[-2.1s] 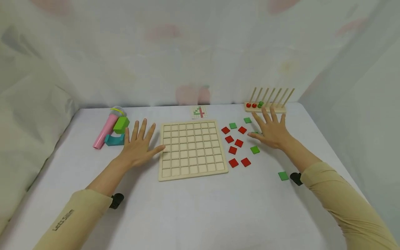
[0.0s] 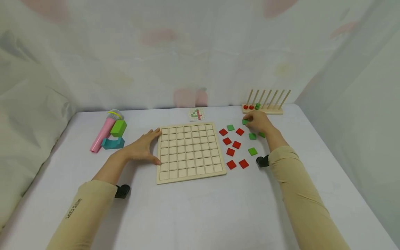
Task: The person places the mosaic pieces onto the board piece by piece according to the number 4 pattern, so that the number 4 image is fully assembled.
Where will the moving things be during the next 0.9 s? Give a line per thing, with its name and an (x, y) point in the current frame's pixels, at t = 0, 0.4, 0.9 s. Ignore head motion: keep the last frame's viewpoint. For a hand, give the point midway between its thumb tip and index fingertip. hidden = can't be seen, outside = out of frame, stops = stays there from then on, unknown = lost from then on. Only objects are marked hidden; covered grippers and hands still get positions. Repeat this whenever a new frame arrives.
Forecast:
green square mosaic tile: (245, 122) (243, 120) (223, 116)
right hand: (241, 121) (239, 119) (221, 114)

